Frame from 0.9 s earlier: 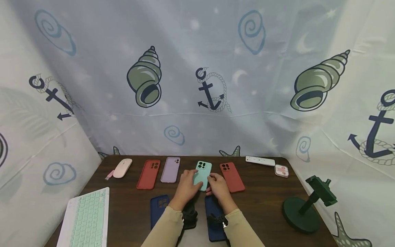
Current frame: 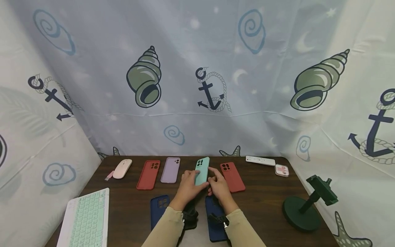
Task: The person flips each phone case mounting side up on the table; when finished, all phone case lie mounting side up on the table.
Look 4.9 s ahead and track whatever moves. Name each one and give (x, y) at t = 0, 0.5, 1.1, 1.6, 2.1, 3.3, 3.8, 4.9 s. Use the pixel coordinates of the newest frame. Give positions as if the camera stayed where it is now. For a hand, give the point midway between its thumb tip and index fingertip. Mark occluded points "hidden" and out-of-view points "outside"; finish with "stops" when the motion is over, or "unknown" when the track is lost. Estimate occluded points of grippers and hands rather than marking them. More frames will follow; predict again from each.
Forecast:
left hand: (199, 176) (195, 173) (189, 169) (187, 169) (189, 174) (203, 172) (222, 174) (223, 176)
right hand: (204, 172) (202, 173) (198, 178) (197, 178) (198, 178) (214, 168) (234, 171) (236, 173)

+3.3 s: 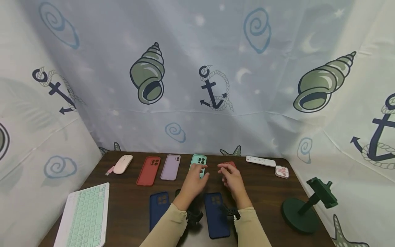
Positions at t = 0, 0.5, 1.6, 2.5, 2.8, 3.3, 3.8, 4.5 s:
red phone case: (232, 174) (232, 174) (233, 176) (232, 173) (231, 172) (230, 170) (225, 169) (222, 173)
left hand: (203, 170) (222, 173) (224, 175) (228, 177) (230, 177) (227, 174) (220, 171) (214, 177)
right hand: (215, 167) (235, 170) (236, 172) (233, 169) (231, 169) (231, 172) (224, 174) (224, 173)

